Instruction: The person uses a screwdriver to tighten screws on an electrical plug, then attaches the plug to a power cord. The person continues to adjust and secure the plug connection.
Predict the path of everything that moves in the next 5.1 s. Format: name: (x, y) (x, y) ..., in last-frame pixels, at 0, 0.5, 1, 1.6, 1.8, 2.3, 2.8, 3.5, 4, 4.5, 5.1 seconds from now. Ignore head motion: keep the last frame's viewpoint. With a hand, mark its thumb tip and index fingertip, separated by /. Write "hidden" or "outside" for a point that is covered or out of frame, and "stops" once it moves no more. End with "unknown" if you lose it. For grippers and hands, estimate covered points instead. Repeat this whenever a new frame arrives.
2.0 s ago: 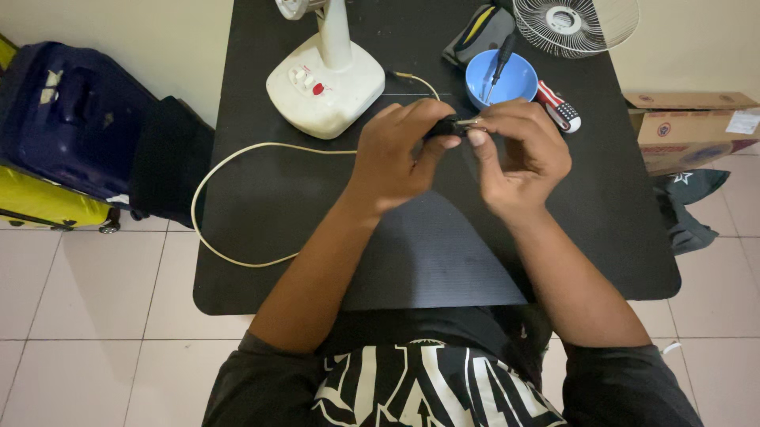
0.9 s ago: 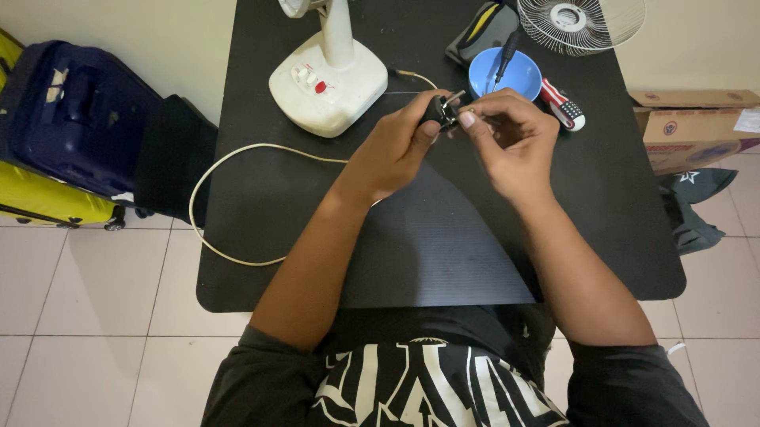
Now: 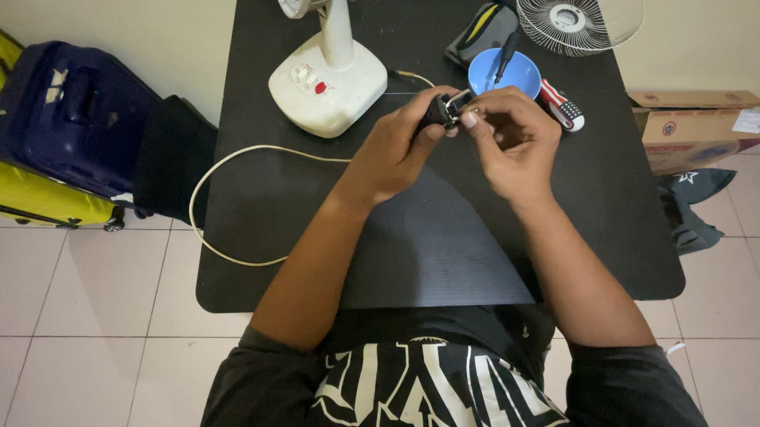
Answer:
black plug casing half: (437, 110) (439, 112) (441, 112) (441, 112) (443, 112) (389, 96) (411, 123) (394, 104) stops
left hand: (450, 126)/(460, 94) (454, 129)/(463, 97) (455, 130)/(459, 88) (453, 125)/(460, 89) (454, 127)/(460, 91) (412, 98)/(399, 92) (447, 114)/(423, 118) (439, 116)/(407, 113) (432, 115)/(404, 112) (432, 113)/(408, 111) (431, 110)/(412, 106)
right hand: (467, 117)/(473, 113) (468, 114)/(473, 110) (473, 113)/(478, 112) (472, 111)/(481, 112) (473, 111)/(485, 111) (477, 103)/(488, 109) (468, 113)/(479, 113) (468, 114)/(478, 113) (462, 117)/(469, 116) (467, 114)/(476, 111) (465, 115)/(471, 108)

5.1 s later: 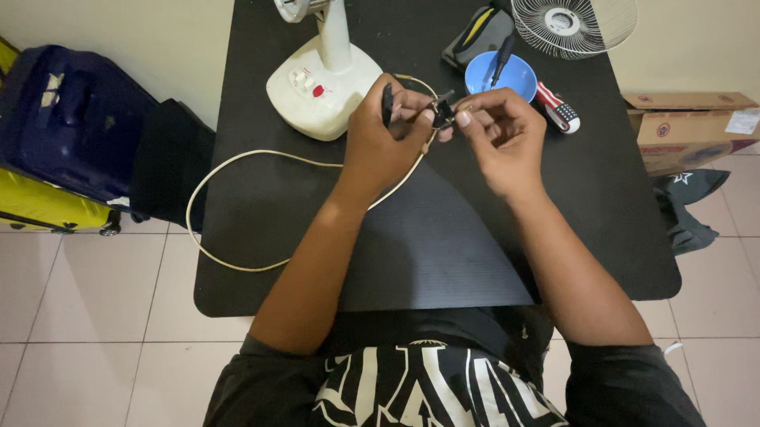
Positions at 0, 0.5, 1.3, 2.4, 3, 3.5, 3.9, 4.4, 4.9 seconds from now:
black plug casing half: (387, 104) (394, 100) (399, 93) (399, 96) (401, 93) (400, 93) (408, 101) (405, 113) (414, 97)
black plug casing half: (443, 111) (443, 110) (440, 97) (434, 94) (439, 84) (438, 80) (437, 64) (436, 46) (436, 46)
metal plug prongs with wires: (446, 104) (448, 99) (456, 97) (448, 96) (455, 95) (453, 86) (464, 84) (452, 105) (451, 109)
white power cord: (188, 209) (187, 208) (203, 192) (207, 190) (220, 164) (217, 159) (216, 165) (207, 166) (214, 157)
left hand: (429, 111)/(409, 107) (429, 111)/(408, 103) (436, 109)/(411, 98) (425, 111)/(406, 95) (434, 104)/(409, 90) (430, 101)/(410, 93) (432, 120)/(411, 100) (417, 114)/(397, 87) (412, 103)/(420, 94)
right hand: (461, 116)/(468, 110) (462, 109)/(469, 106) (463, 103)/(470, 102) (456, 106)/(457, 102) (459, 102)/(465, 92) (464, 98)/(462, 86) (469, 92)/(470, 86) (459, 112)/(460, 108) (459, 114)/(457, 110)

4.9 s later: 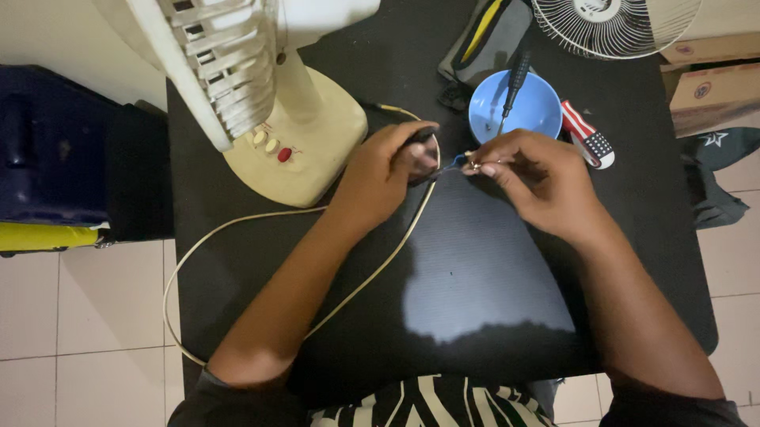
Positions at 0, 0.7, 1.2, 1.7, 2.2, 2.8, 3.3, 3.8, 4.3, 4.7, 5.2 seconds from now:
black plug casing half: (422, 136) (451, 160) (453, 156) (448, 149) (458, 152) (465, 150) (462, 151) (466, 153) (459, 153) (458, 155) (458, 160)
metal plug prongs with wires: (474, 163) (487, 135) (497, 125) (477, 148) (476, 141) (487, 142) (479, 145) (480, 145) (475, 155) (474, 151) (480, 157)
left hand: (419, 148)/(429, 130) (429, 160)/(462, 129) (441, 176)/(462, 120) (444, 178)/(448, 113) (442, 176)/(456, 114) (448, 169)/(465, 117) (442, 164)/(455, 127) (446, 167)/(459, 124) (447, 166)/(451, 135) (448, 171)/(445, 145) (457, 173)/(451, 144)
right hand: (484, 171)/(483, 165) (501, 151)/(507, 150) (511, 139)/(517, 139) (485, 161)/(489, 157) (480, 157)/(488, 154) (493, 155)/(501, 152) (483, 163)/(497, 166) (486, 166)/(502, 168) (471, 170)/(483, 175) (478, 166)/(486, 164) (483, 170)/(494, 157)

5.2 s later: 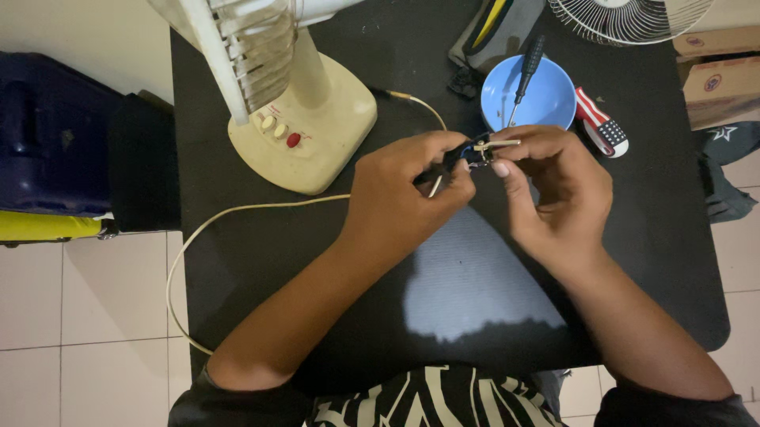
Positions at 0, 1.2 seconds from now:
left hand: (469, 166)/(463, 136) (475, 176)/(470, 150)

